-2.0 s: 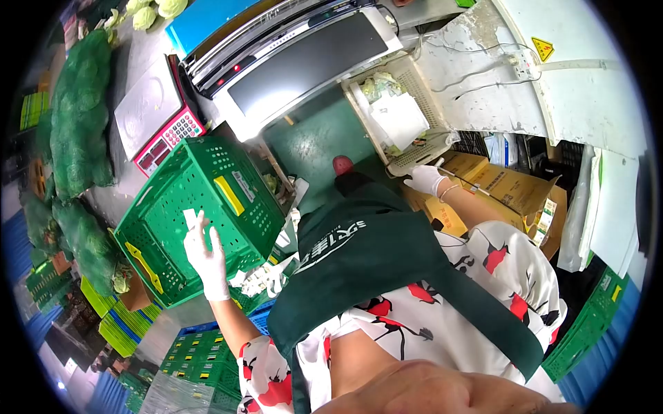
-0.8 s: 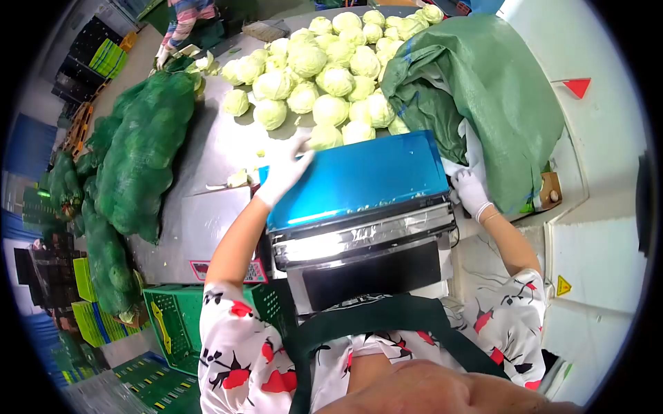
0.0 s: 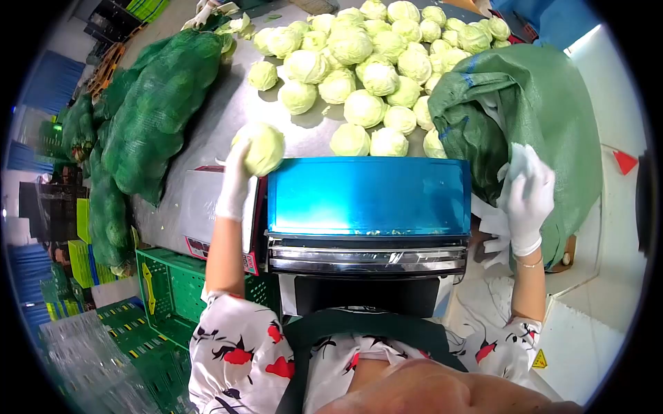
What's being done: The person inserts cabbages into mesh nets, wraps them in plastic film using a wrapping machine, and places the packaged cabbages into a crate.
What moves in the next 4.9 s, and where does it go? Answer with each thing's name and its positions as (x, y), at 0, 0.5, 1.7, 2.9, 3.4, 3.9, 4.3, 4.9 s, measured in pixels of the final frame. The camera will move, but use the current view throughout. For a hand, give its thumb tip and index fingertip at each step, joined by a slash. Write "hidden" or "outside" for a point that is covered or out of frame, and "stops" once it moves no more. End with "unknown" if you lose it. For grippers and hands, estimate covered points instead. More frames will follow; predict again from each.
pale green cabbage: (260, 148) (200, 231) (175, 257) (310, 261) (300, 262) stops
pale green cabbage: hidden (378, 92) (182, 245) (350, 288) (342, 314) stops
white foam mesh net: (517, 171) (434, 155) hidden hidden (298, 394) (313, 405) (299, 394) (335, 262)
left hand: (246, 141)/(253, 135) (171, 232)/(155, 230) (173, 265)/(157, 260) (319, 305)/(264, 250) (272, 393)/(295, 392) (279, 370)/(293, 356) (271, 379)/(297, 369) (271, 242)/(282, 243)
right hand: (527, 172)/(528, 146) (372, 94)/(401, 78) (173, 258)/(177, 230) (348, 303)/(393, 266) (347, 378)/(354, 358) (321, 376)/(320, 363) (359, 397)/(342, 386) (410, 249)/(418, 244)

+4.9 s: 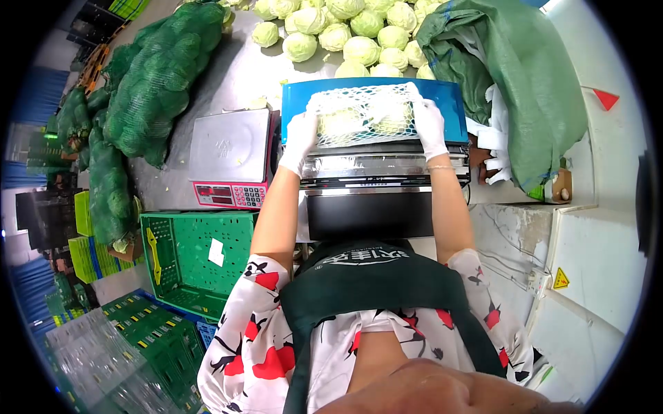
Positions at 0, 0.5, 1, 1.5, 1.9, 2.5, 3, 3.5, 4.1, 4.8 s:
pale green cabbage: (340, 119) (353, 108) (360, 113) (357, 116) (357, 116) (360, 139) (352, 225) (352, 237) (345, 265) (225, 265)
pale green cabbage: (390, 113) (401, 102) (396, 110) (398, 114) (398, 114) (403, 140) (396, 225) (393, 238) (398, 244) (217, 238)
white foam mesh net: (364, 114) (377, 106) (380, 111) (377, 113) (377, 113) (381, 139) (374, 224) (372, 237) (371, 255) (221, 251)
left hand: (312, 106)/(316, 119) (335, 87)/(351, 84) (368, 117)/(344, 92) (309, 170)/(285, 147) (296, 168)/(301, 128) (355, 134)/(353, 127) (343, 207)/(354, 221) (314, 229)/(321, 228) (335, 210)/(367, 208) (216, 269)/(216, 258)
right hand: (414, 94)/(418, 104) (409, 93)/(399, 88) (405, 98)/(407, 89) (436, 161)/(451, 155) (481, 162)/(474, 147) (408, 135)/(401, 129) (407, 205)/(389, 218) (430, 236)/(428, 245) (401, 200)/(376, 209) (282, 184)/(278, 180)

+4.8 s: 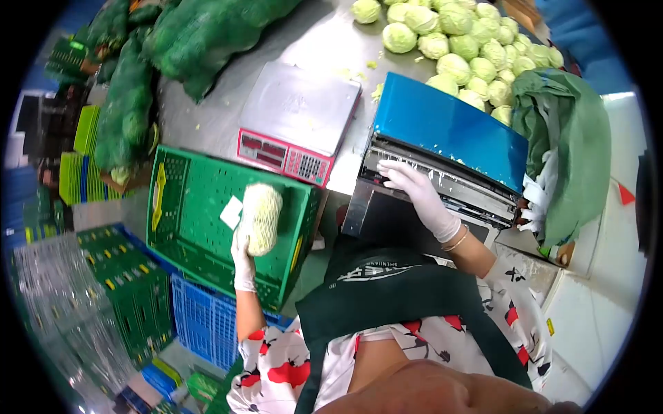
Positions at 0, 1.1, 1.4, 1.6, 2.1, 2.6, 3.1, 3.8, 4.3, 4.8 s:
pale green cabbage: (259, 234) hidden hidden hidden (281, 229) stops
pale green cabbage: (262, 202) hidden hidden hidden (284, 204) stops
white foam mesh net: (261, 217) hidden hidden hidden (282, 215) stops
pale green cabbage: (366, 10) (366, 10) (366, 9) (363, 14) (319, 94) (319, 101) (316, 100) (374, 99) (470, 128) (479, 132)
left hand: (246, 236)/(245, 222) (366, 10)/(333, 5) (376, 11)/(352, 5) (365, 14)/(356, 9) (321, 114)/(297, 78) (230, 146)/(197, 143) (341, 103)/(283, 99) (393, 96)/(371, 81) (487, 144)/(483, 115) (508, 139)/(485, 111)
right hand: (394, 174)/(381, 166) (439, 84)/(448, 77) (440, 83)/(447, 78) (440, 84)/(447, 81) (444, 82)/(448, 87) (474, 78)/(469, 83) (483, 69)/(483, 75) (489, 88)/(495, 95) (536, 204)/(532, 202) (474, 337)/(477, 339)

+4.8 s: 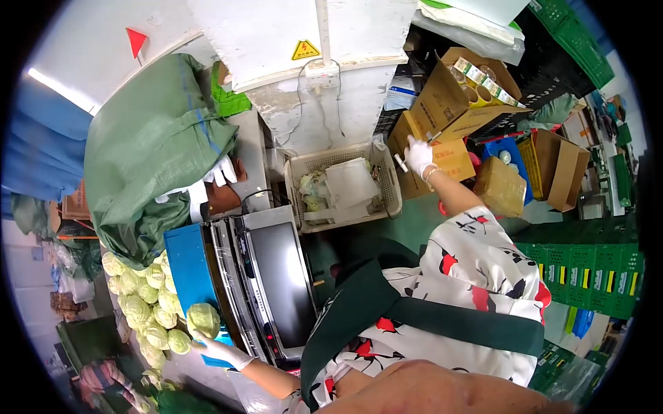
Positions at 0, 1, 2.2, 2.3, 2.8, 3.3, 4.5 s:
pale green cabbage: (203, 321) (208, 327) (208, 327) (208, 327) (218, 356) (263, 411) outside
white foam mesh net: hidden hidden hidden hidden (170, 273) (110, 354) outside
left hand: (192, 331)/(188, 339) (209, 325)/(191, 340) (251, 402)/(243, 410) (249, 398)/(241, 406) (222, 383)/(218, 388) outside outside
right hand: (407, 149)/(409, 138) (407, 86)/(402, 72) (204, 211)/(184, 212) (201, 216)/(184, 218) (186, 253)/(170, 272) (123, 330)/(118, 325) (255, 411)/(254, 409)

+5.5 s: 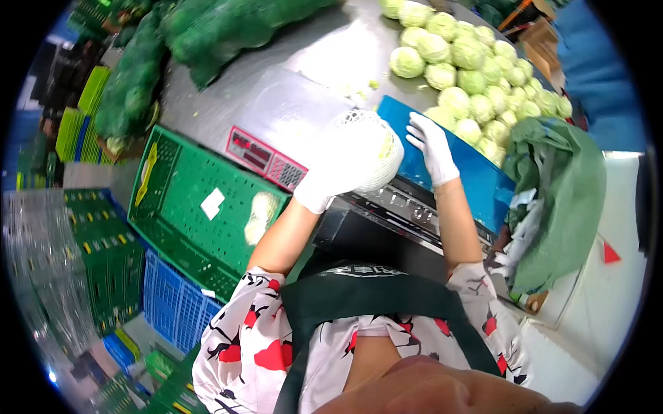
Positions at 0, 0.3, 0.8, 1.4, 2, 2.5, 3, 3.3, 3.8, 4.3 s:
pale green cabbage: (368, 153) (460, 170) (473, 189) (473, 189) (451, 230) (390, 265) (373, 279) (395, 294) (353, 273) (228, 205)
white foam mesh net: (365, 148) (461, 167) (474, 189) (474, 189) (447, 227) (389, 263) (373, 278) (395, 294) (352, 272) (228, 205)
left hand: (357, 139)/(374, 127) (446, 140)/(455, 130) (429, 173)/(420, 140) (395, 221)/(409, 212) (437, 246)/(442, 209) (372, 278)/(373, 263) (352, 280)/(349, 281) (386, 270)/(390, 266) (350, 239)/(375, 252) (208, 201)/(213, 199)
right hand: (417, 115)/(410, 114) (474, 171)/(470, 159) (490, 207)/(496, 201) (510, 292)/(510, 287) (458, 246)/(456, 221) (417, 281)/(405, 279) (390, 299)/(391, 297) (371, 293)/(369, 289) (485, 239)/(497, 233) (552, 198)/(559, 187)

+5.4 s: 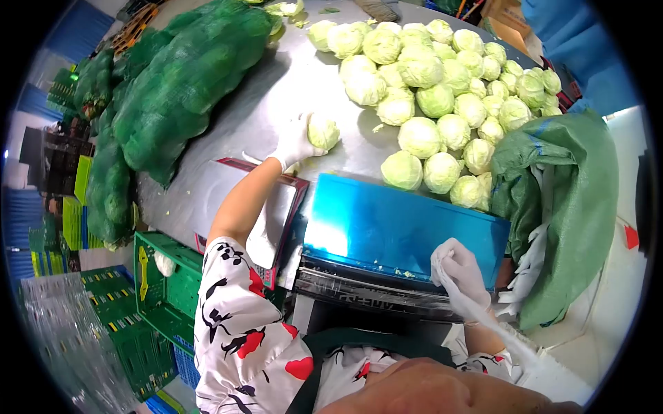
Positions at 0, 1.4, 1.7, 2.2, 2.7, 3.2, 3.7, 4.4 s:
pale green cabbage: (319, 130) (215, 240) (215, 240) (242, 273) (378, 283) (418, 291) (418, 291) (383, 360)
white foam mesh net: (497, 329) (247, 329) (231, 263) (232, 272) (374, 270) (425, 277) (425, 277) (383, 361)
left hand: (324, 150)/(311, 111) (242, 322)/(261, 311) (213, 262)/(218, 250) (223, 247)/(239, 231) (386, 233)/(400, 232) (322, 283)/(300, 258) (309, 406)/(343, 359) (376, 351)/(378, 351)
right hand: (438, 262)/(439, 262) (290, 280)/(270, 273) (273, 208)/(289, 208) (262, 225)/(264, 218) (382, 275)/(405, 239) (456, 300)/(482, 296) (485, 387)/(486, 385) (402, 355)/(393, 349)

